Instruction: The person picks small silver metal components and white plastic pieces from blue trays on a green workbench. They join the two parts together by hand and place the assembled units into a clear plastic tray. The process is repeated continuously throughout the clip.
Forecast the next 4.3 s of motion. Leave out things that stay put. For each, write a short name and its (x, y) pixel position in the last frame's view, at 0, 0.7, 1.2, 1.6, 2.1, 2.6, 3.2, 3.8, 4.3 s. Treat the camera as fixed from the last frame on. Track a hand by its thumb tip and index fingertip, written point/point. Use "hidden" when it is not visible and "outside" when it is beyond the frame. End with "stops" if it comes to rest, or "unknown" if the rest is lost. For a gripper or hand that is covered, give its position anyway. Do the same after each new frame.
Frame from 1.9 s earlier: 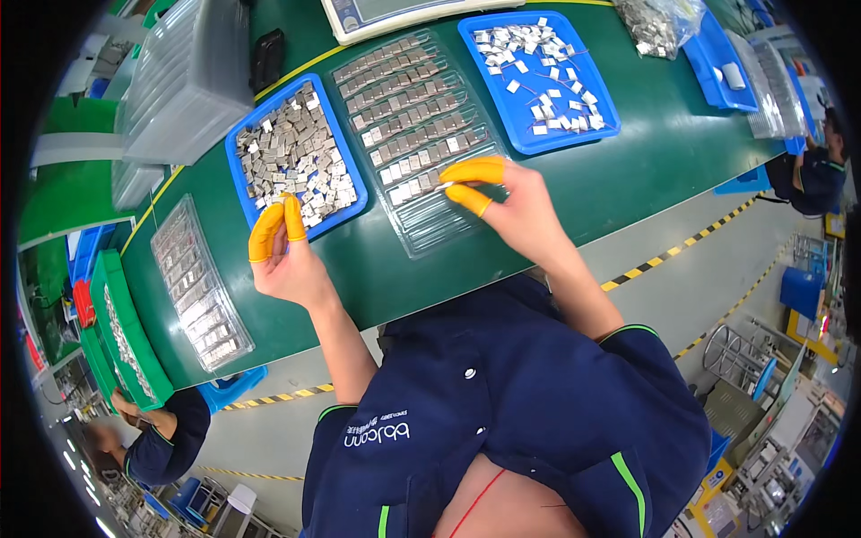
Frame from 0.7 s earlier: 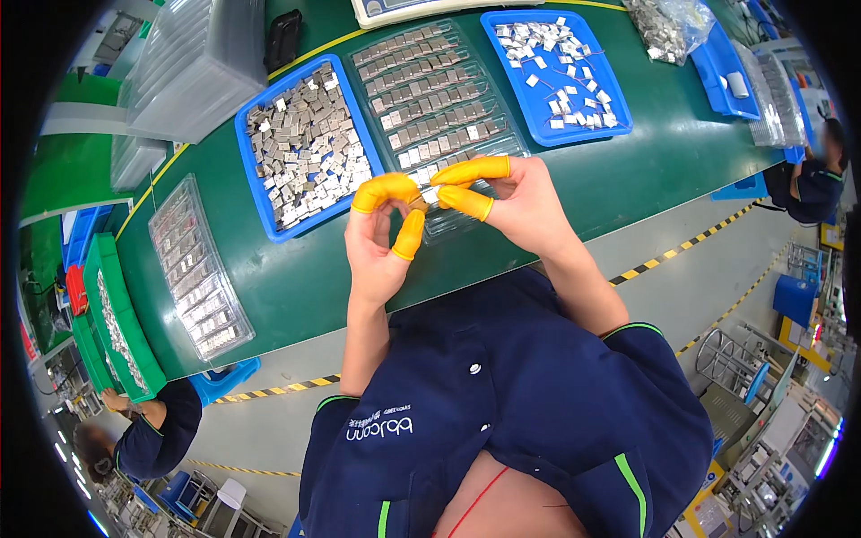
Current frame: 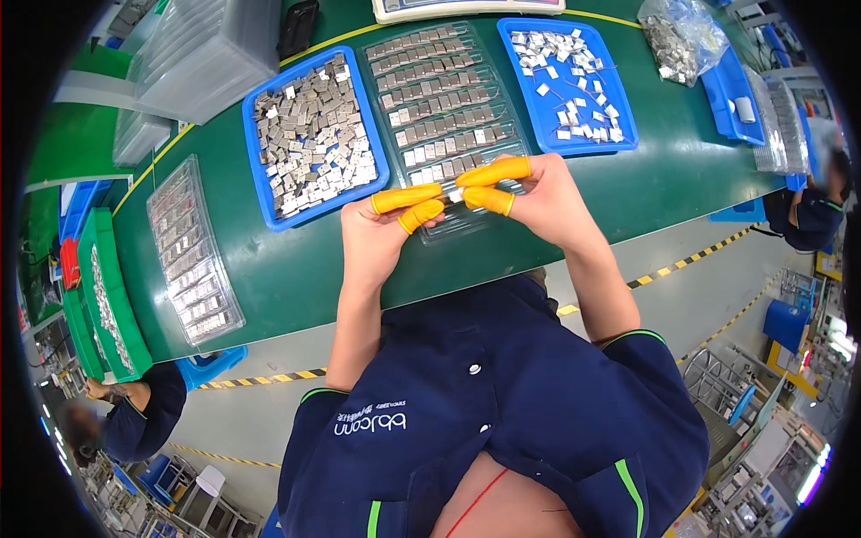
silver metal shell: (443, 198) (458, 229) (463, 219) (488, 159) stops
white plastic piece with wire: (455, 195) (470, 229) hidden hidden hidden hidden hidden hidden hidden
silver metal shell: hidden hidden hidden hidden hidden hidden hidden (405, 149) (456, 173)
white plastic piece with wire: hidden hidden hidden hidden hidden hidden hidden (502, 147) (479, 162)
left hand: (432, 207)/(430, 188) (441, 233)/(443, 213) (448, 225)/(450, 204) (402, 193)/(406, 175) (321, 215)/(313, 196) (323, 163)/(308, 152) (324, 141)/(309, 136) (388, 153)/(390, 142) (455, 184)/(442, 159)
right hand: (473, 198)/(465, 180) (473, 233)/(457, 212) (467, 221)/(463, 207) (511, 165)/(504, 152) (541, 119)/(541, 103) (550, 99)/(560, 90) (579, 123)/(585, 111) (510, 160)/(519, 140) (492, 178)/(495, 152)

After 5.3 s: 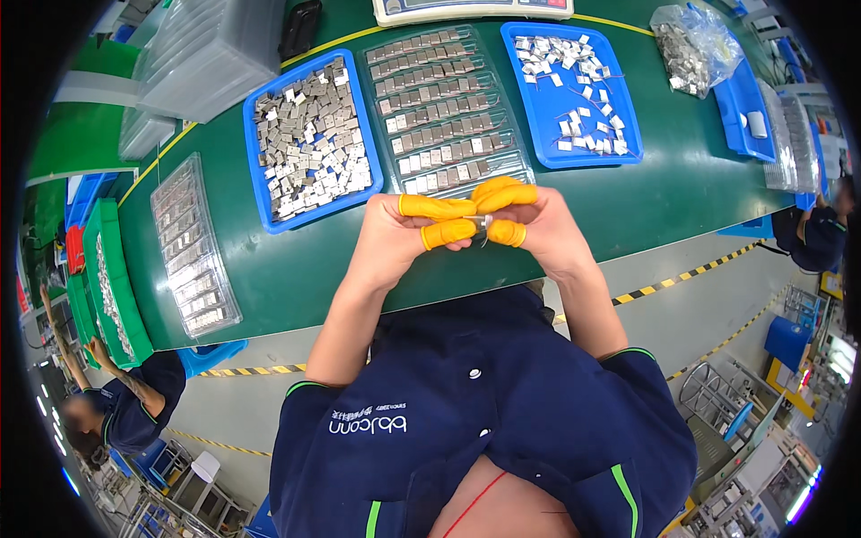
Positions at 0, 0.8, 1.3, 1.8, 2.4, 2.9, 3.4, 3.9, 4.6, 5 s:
silver metal shell: (475, 219) (480, 209) (486, 235) (472, 185) (487, 182) (493, 163) stops
left hand: (464, 229)/(467, 207) (468, 215)/(472, 194) (479, 242)/(479, 221) (473, 197)/(470, 190) (474, 186)/(476, 188) (388, 168)/(406, 174) (345, 178)/(361, 177) (325, 177)/(317, 160) (344, 158)/(346, 139) (353, 164)/(355, 148)
right hand: (484, 227)/(479, 199) (492, 216)/(485, 204) (491, 243)/(485, 230) (492, 202)/(491, 186) (506, 188)/(501, 163) (512, 164)/(506, 145) (512, 170)/(503, 150) (560, 85)/(569, 73) (583, 126)/(579, 112) (569, 140)/(570, 123)

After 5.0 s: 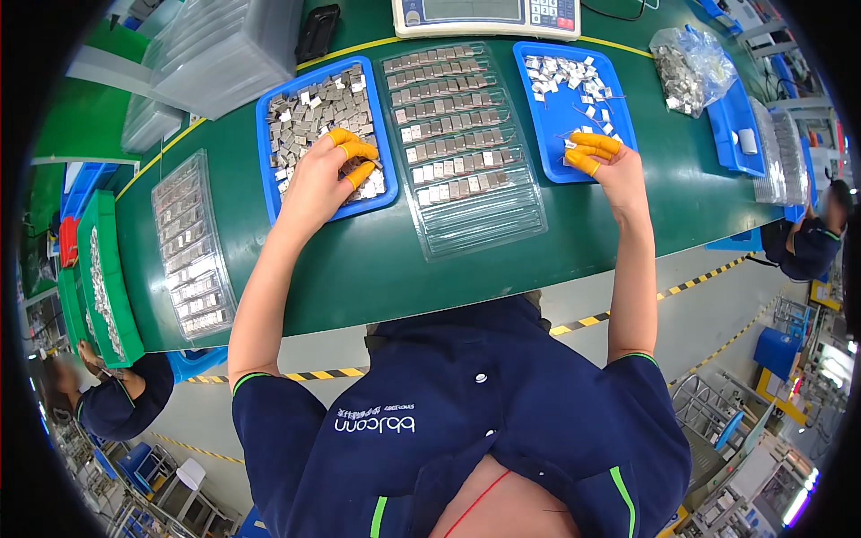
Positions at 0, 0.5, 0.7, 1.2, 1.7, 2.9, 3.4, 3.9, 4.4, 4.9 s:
silver metal shell: (375, 161) (400, 178) (439, 205) (454, 212) (448, 204) (478, 199) (491, 188) (511, 235) (509, 178) hidden
white plastic piece with wire: (569, 144) (560, 145) (479, 164) (462, 214) (466, 200) hidden hidden hidden hidden hidden
left hand: (365, 170)/(369, 154) (388, 192)/(388, 177) (437, 222)/(428, 196) (449, 222)/(448, 202) (441, 216)/(434, 190) (468, 208)/(474, 197) (477, 202)/(480, 183) (497, 241)/(504, 223) (499, 181)/(490, 159) (469, 205)/(484, 172)
right hand: (574, 156)/(574, 141) (568, 134)/(567, 122) (488, 190)/(481, 166) (478, 219)/(471, 196) (483, 206)/(486, 182) (501, 211)/(498, 196) (505, 202)/(505, 185) (518, 253)/(511, 241) (534, 195)/(534, 177) (536, 182)/(529, 172)

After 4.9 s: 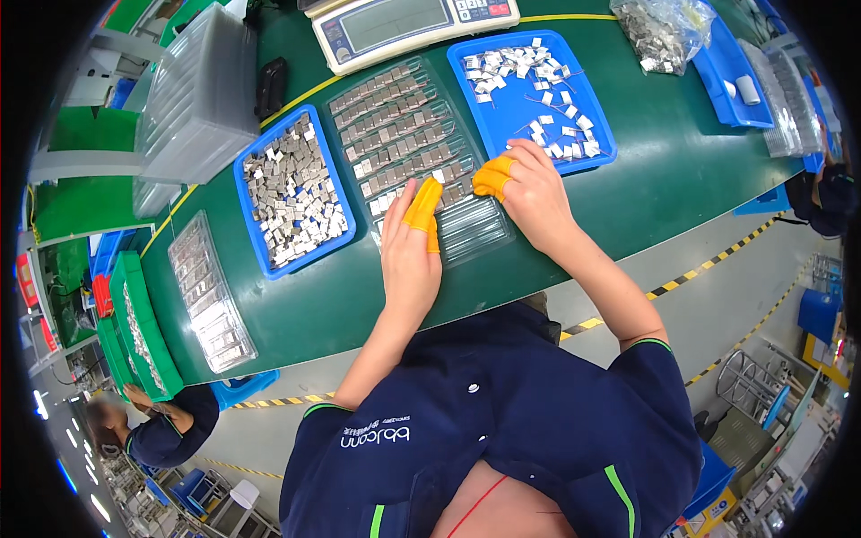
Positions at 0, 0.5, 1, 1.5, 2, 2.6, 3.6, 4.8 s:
silver metal shell: hidden hidden hidden hidden hidden hidden (339, 196) (380, 202)
white plastic piece with wire: hidden hidden hidden hidden hidden (592, 114) (422, 175) (398, 194)
left hand: (429, 226)/(435, 192) (456, 236)/(466, 203) (464, 265)/(441, 213) (482, 256)/(456, 201) (472, 242)/(446, 185) (316, 183)/(289, 163) (330, 207)/(338, 187) (375, 217)/(376, 197)
right hand: (496, 188)/(485, 181) (492, 192)/(482, 183) (539, 149)/(539, 136) (567, 135)/(565, 119) (548, 136)/(546, 115) (579, 112)/(584, 102) (429, 188)/(428, 168) (406, 201)/(401, 185)

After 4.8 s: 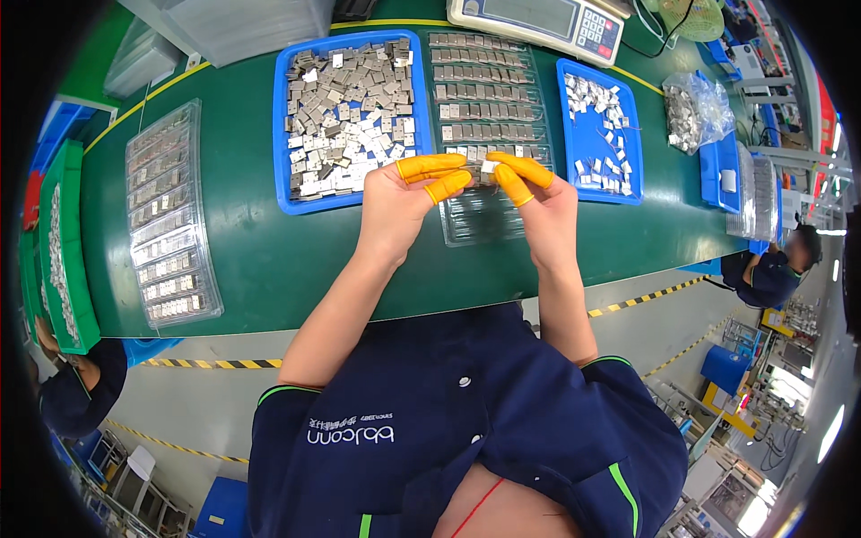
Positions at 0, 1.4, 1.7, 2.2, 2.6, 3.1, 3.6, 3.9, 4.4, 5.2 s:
silver metal shell: (471, 167) (503, 204) (454, 212) (457, 199) stops
silver metal shell: hidden hidden hidden hidden (400, 148) (458, 176) (477, 192) (483, 195) (483, 205) (475, 238)
white plastic piece with wire: hidden hidden hidden hidden (573, 160) (584, 153) (502, 186) (497, 192) (492, 204) hidden
left hand: (458, 179)/(458, 160) (439, 200)/(435, 174) (350, 191)/(344, 173) (375, 174)/(370, 156) (395, 162)/(385, 143) (443, 186)/(446, 167) (468, 205)/(465, 178) (474, 208)/(469, 180) (469, 217)/(469, 193) (460, 248)/(461, 225)
right hand: (497, 177)/(493, 159) (507, 214)/(513, 205) (474, 219)/(471, 207) (544, 180)/(551, 168) (584, 170)/(588, 159) (590, 165)/(598, 144) (515, 197)/(516, 173) (510, 201)/(511, 177) (508, 215)/(508, 193) (479, 246)/(476, 234)

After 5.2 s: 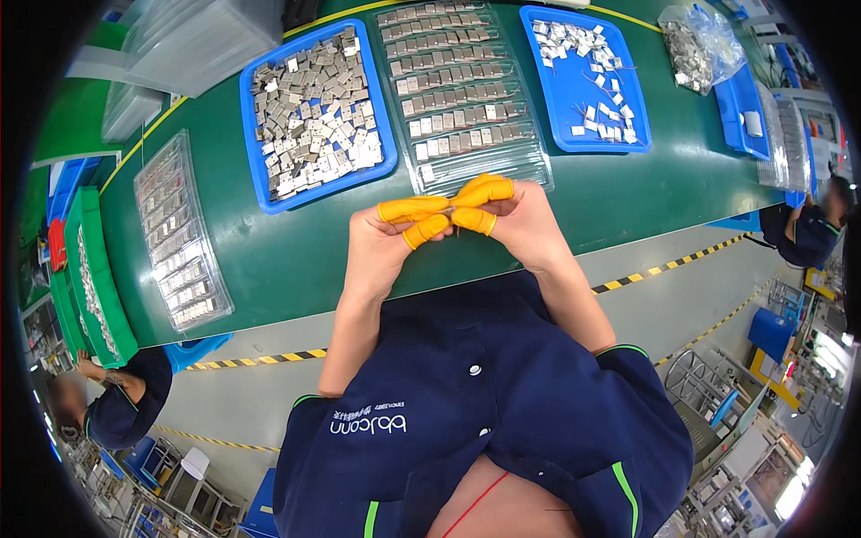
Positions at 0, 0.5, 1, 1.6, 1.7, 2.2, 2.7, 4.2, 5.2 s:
silver metal shell: (449, 210) (443, 172) stops
silver metal shell: hidden hidden hidden (344, 145) (346, 147) (388, 157) (447, 170) (462, 170) (450, 169)
white plastic piece with wire: hidden hidden (577, 130) (567, 114) (564, 113) (569, 92) (465, 164) hidden hidden
left hand: (437, 222)/(439, 198) (339, 167)/(328, 146) (365, 148)/(353, 133) (347, 157)/(329, 139) (348, 160)/(331, 143) (378, 172)/(368, 150) (439, 185)/(432, 161) (445, 190)/(447, 163) (358, 164)/(354, 149)
right hand: (456, 217)/(454, 206) (463, 183)/(456, 171) (597, 129)/(606, 119) (572, 122)/(577, 108) (572, 121)/(571, 107) (580, 97)/(580, 84) (480, 166)/(474, 150) (477, 183)/(477, 164) (606, 102)/(605, 85)

